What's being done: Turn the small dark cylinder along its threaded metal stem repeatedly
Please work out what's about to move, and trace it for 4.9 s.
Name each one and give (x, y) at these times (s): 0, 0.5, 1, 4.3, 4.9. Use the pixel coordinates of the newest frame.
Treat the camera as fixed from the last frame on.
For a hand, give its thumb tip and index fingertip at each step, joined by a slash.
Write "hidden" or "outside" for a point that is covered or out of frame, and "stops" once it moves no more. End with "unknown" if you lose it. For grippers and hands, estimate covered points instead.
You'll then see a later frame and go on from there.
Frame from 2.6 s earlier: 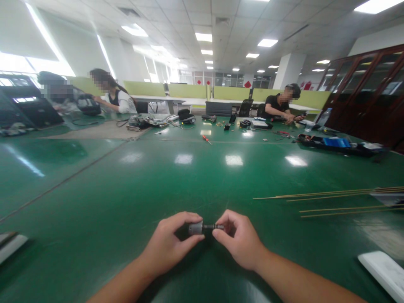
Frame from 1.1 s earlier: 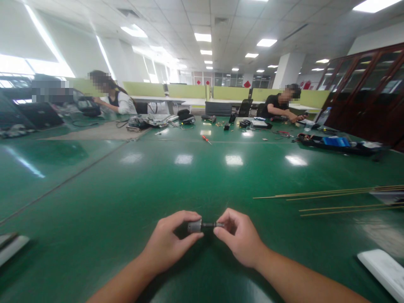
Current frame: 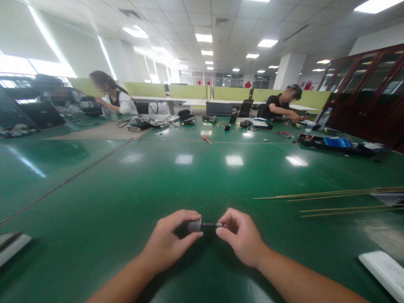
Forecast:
right hand: (218, 231)/(221, 229) (219, 231)/(221, 230) (219, 230)/(222, 228) (207, 248)/(203, 253) (205, 255)/(203, 253)

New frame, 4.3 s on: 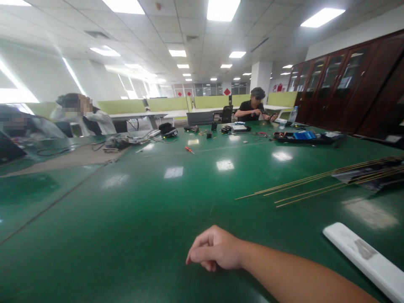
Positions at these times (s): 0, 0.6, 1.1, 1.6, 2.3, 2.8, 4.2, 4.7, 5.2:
grey and black cylinder with threaded stem: hidden hidden (176, 222) (201, 226) (204, 234) (202, 236) (200, 235) stops
small dark metal sleeve nut: hidden hidden hidden (211, 225) (215, 232) stops
right hand: (187, 259)/(187, 265) (186, 266)/(187, 266) (201, 241)/(204, 213) (220, 240)/(212, 218) (218, 239)/(211, 233) (211, 238)/(209, 237) (211, 241)/(211, 239) (212, 237)/(213, 238) (212, 237)/(213, 238)

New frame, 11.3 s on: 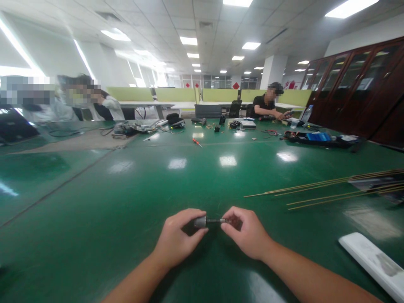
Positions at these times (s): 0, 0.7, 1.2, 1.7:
grey and black cylinder with threaded stem: (201, 222) (180, 200) (125, 242) outside
small dark metal sleeve nut: (225, 221) (234, 219) (229, 222) (215, 229)
left hand: (204, 228)/(205, 216) (185, 202)/(184, 193) unknown
right hand: (223, 226)/(224, 226) (234, 205)/(240, 227) (227, 206)/(234, 227) (217, 215)/(216, 234)

